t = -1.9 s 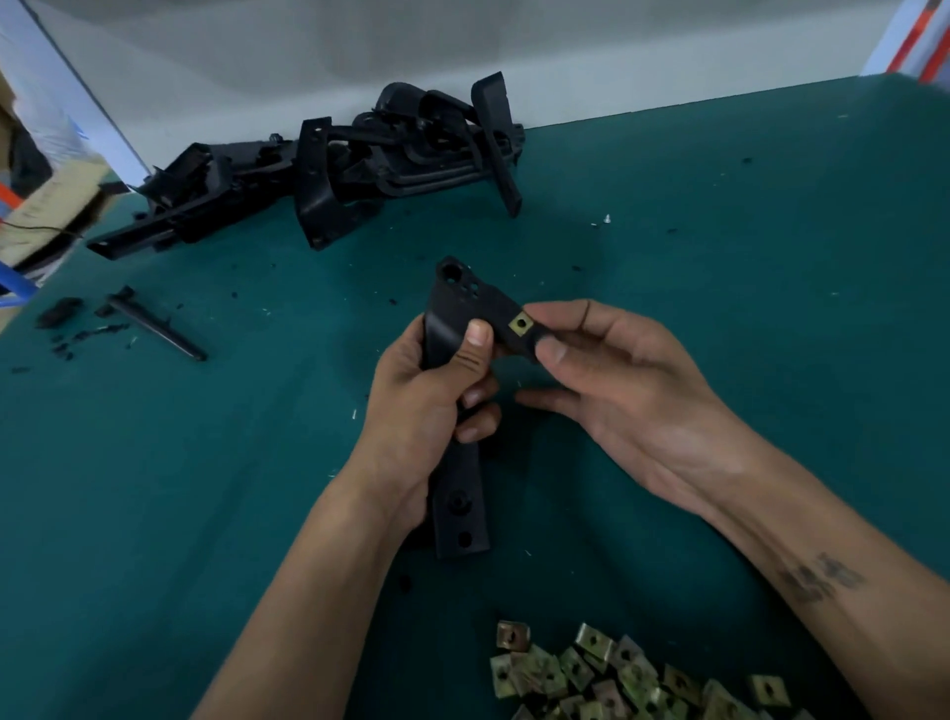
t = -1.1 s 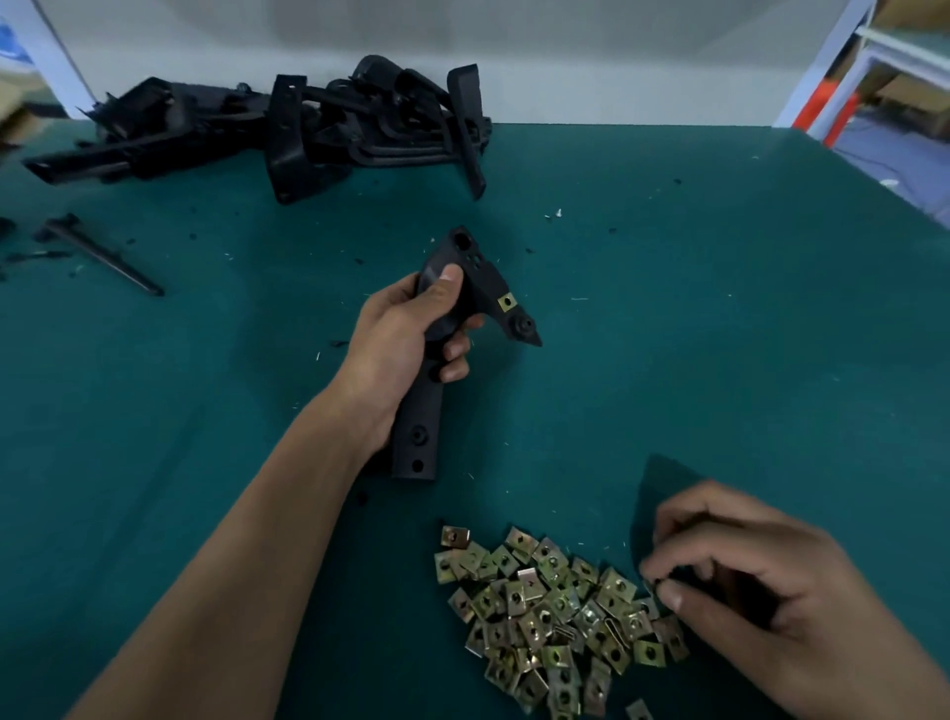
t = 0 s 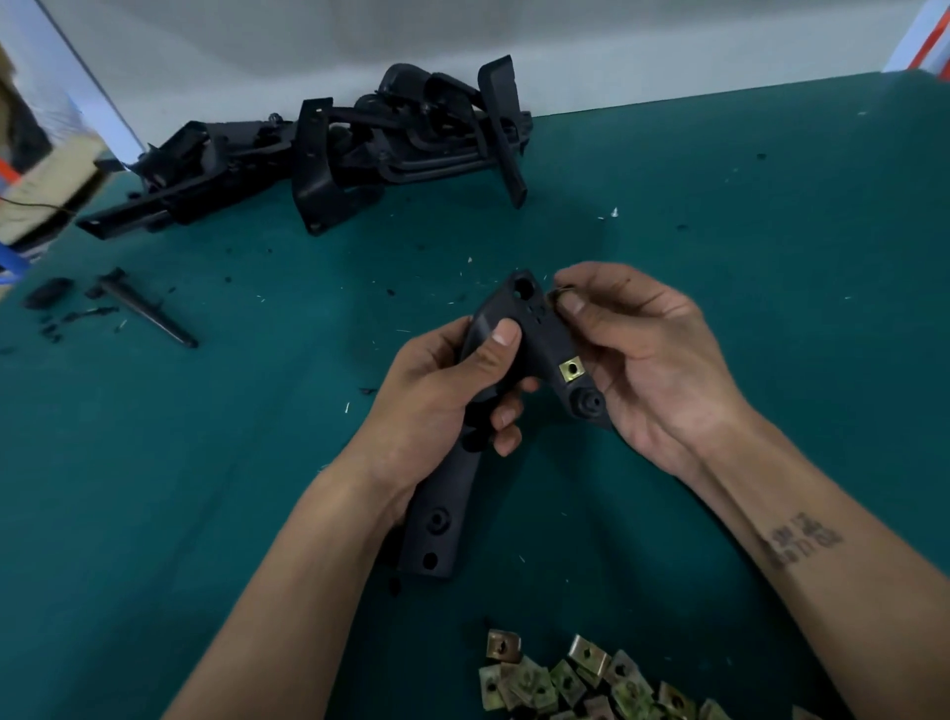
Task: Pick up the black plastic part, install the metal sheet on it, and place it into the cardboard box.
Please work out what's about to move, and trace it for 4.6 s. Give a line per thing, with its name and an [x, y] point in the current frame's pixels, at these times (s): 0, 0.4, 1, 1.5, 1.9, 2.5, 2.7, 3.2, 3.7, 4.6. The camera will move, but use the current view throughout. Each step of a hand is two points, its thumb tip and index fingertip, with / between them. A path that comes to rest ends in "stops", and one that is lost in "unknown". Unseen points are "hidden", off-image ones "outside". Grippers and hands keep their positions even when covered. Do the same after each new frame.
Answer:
right hand: [562, 308]/[557, 284] [564, 311]/[553, 299] [563, 311]/[556, 301] [539, 318]/[535, 314] [555, 317]/[554, 307] [570, 308]/[568, 307] [575, 308]/[571, 304] [561, 307]/[565, 303] [555, 315]/[541, 299] [562, 303]/[569, 309]

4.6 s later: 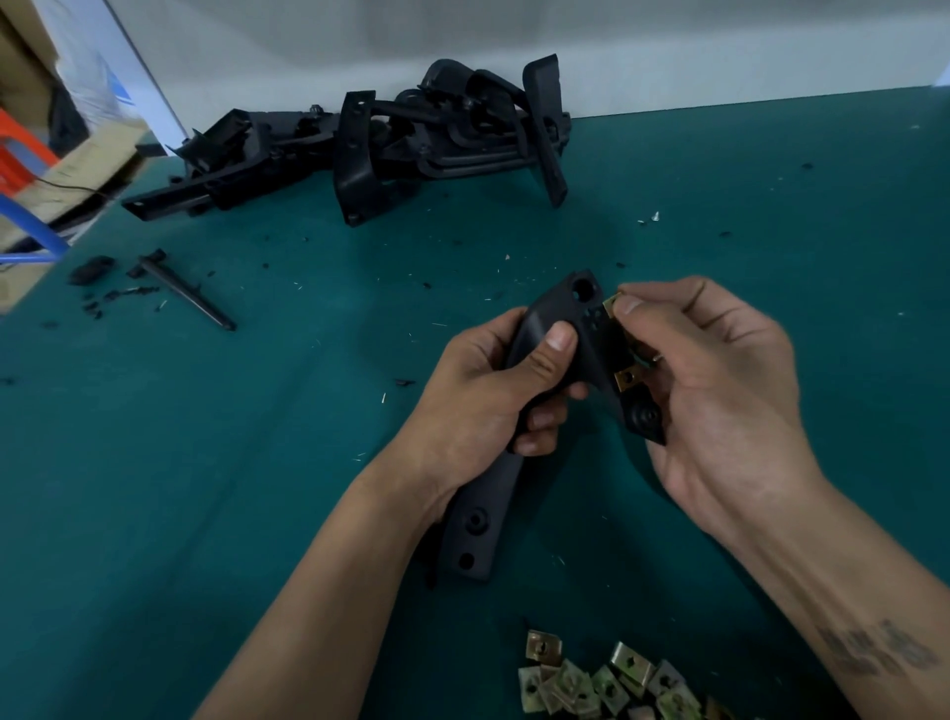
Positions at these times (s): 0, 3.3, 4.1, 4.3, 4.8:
black L-shaped plastic part: [545, 125] [545, 125] [523, 117] [511, 281] [529, 392]
left hand: [571, 333]/[577, 351] [547, 312]/[586, 328] [480, 284]/[504, 286] [477, 252]/[488, 244] [553, 316]/[548, 328]
right hand: [616, 302]/[624, 307] [939, 524]/outside [578, 201]/[574, 180] [585, 393]/[534, 282] [786, 676]/[761, 646]

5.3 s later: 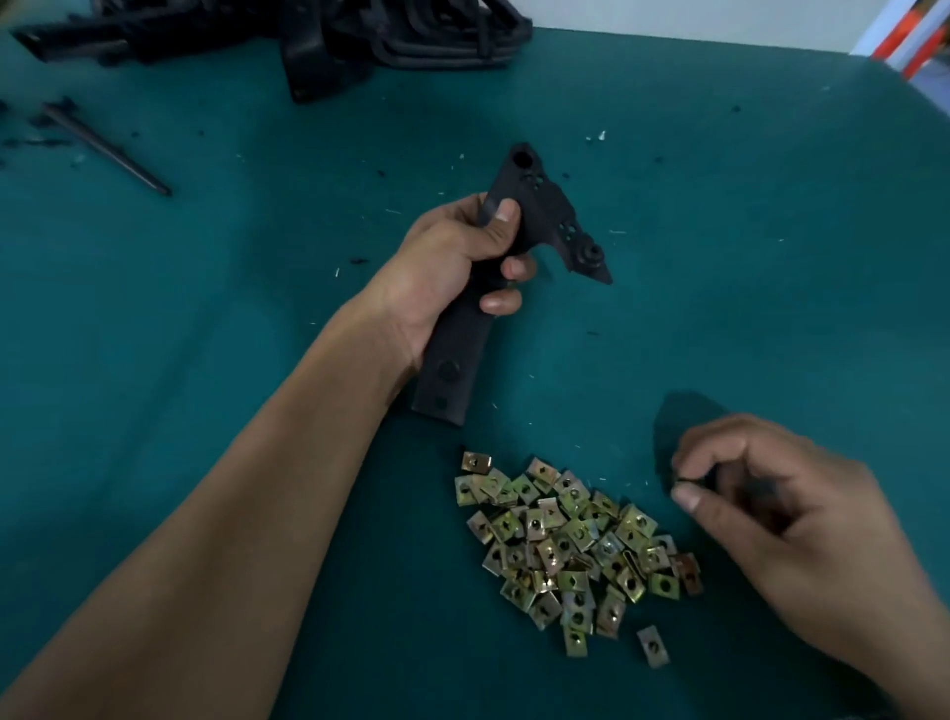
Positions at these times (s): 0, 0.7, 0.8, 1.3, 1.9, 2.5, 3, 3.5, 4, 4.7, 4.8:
black L-shaped plastic part: [482, 270] [475, 246] [470, 248] [465, 248] [451, 251] [453, 254] [444, 243] [453, 247] [455, 248] [467, 265] [466, 265]
brass metal sheet clip: [681, 480] [574, 229] [562, 235] [546, 219] [540, 221] [546, 228] [538, 201] [549, 222] [547, 225] [545, 241] [547, 246]
left hand: [519, 214]/[507, 226] [527, 203]/[497, 221] [519, 204]/[488, 218] [510, 205]/[486, 215] [500, 207]/[483, 215] [508, 210]/[495, 217] [497, 193]/[481, 202] [508, 205]/[501, 212] [504, 210]/[496, 220] [516, 213]/[508, 236] [520, 215]/[513, 236]
right hand: [672, 498]/[682, 492] [577, 239]/[571, 221] [560, 239]/[558, 221] [557, 224]/[557, 214] [548, 226]/[545, 226] [555, 234]/[555, 228] [575, 247]/[539, 205] [506, 262]/[540, 261] [514, 257]/[546, 276] [539, 388]/[554, 382] [564, 465]/[543, 431]

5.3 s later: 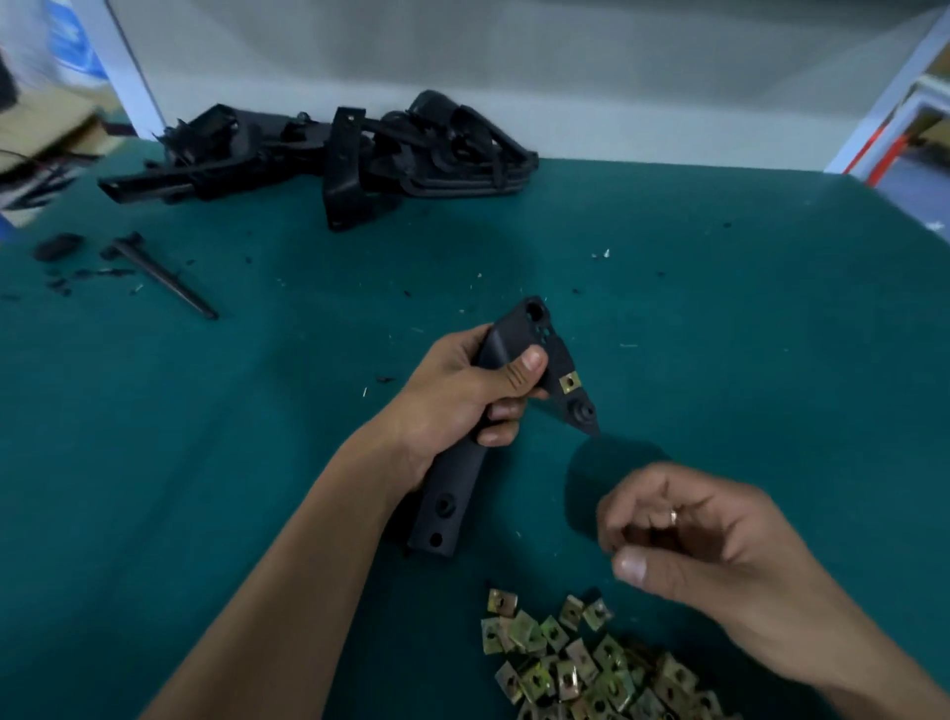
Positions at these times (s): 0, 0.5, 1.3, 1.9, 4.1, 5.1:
black L-shaped plastic part: [490, 405] [487, 405] [487, 407] [491, 409] [438, 325] hidden
brass metal sheet clip: [570, 382] [571, 381] [571, 384] [573, 386] [446, 246] hidden
brass metal sheet clip: [616, 552] [614, 306] [571, 329] [566, 330] [393, 234] hidden
left hand: [543, 357]/[536, 371] [545, 355]/[539, 368] [543, 357]/[538, 367] [539, 354]/[540, 366] [387, 268]/[458, 276] unknown
right hand: [617, 577]/[617, 546] [604, 320]/[604, 304] [577, 334]/[569, 307] [571, 330]/[565, 332] [495, 358]/[483, 367] outside

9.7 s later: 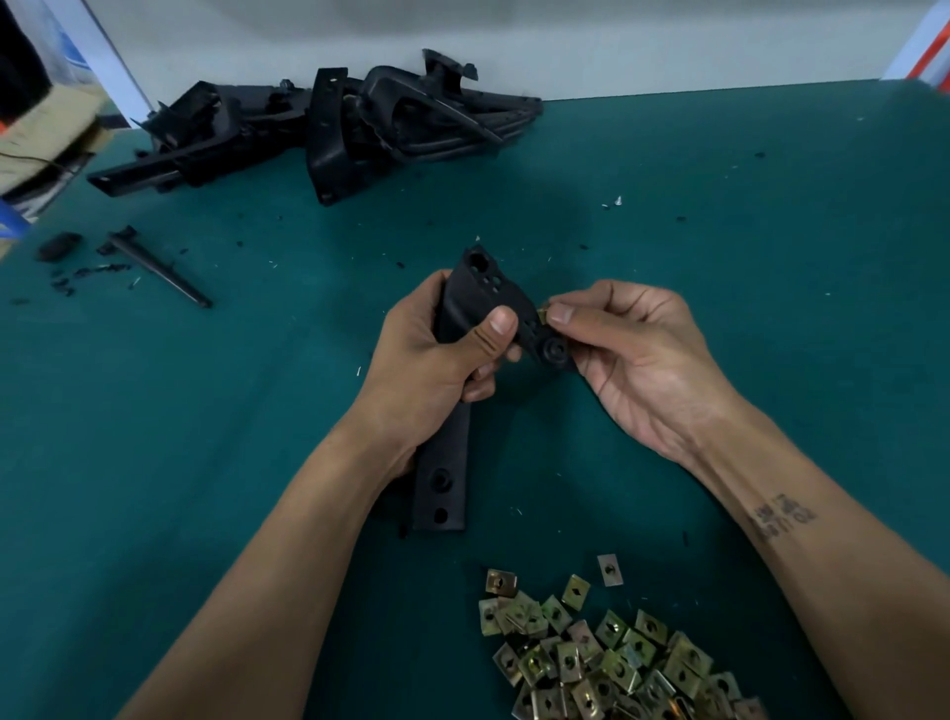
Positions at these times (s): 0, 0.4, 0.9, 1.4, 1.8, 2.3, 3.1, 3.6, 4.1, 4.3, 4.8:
brass metal sheet clip: [543, 313] [543, 312] [558, 306] [565, 313] [572, 313] [595, 303] [591, 303] [563, 329] [559, 329] [561, 334] [540, 330]
left hand: [514, 307]/[496, 310] [512, 308]/[494, 311] [516, 307]/[495, 314] [518, 312]/[500, 316] [522, 315]/[502, 313] [522, 317]/[503, 316] [526, 325]/[503, 322] [526, 325]/[505, 320] [519, 322]/[501, 316] [520, 326]/[504, 324] [510, 313]/[498, 312]
right hand: [554, 320]/[555, 313] [552, 318]/[555, 309] [566, 307]/[556, 301] [574, 310]/[569, 269] [574, 316]/[565, 267] [589, 312]/[580, 269] [594, 302]/[577, 283] [576, 337]/[565, 317] [567, 338]/[572, 329] [564, 338]/[576, 339] [595, 358]/[571, 362]

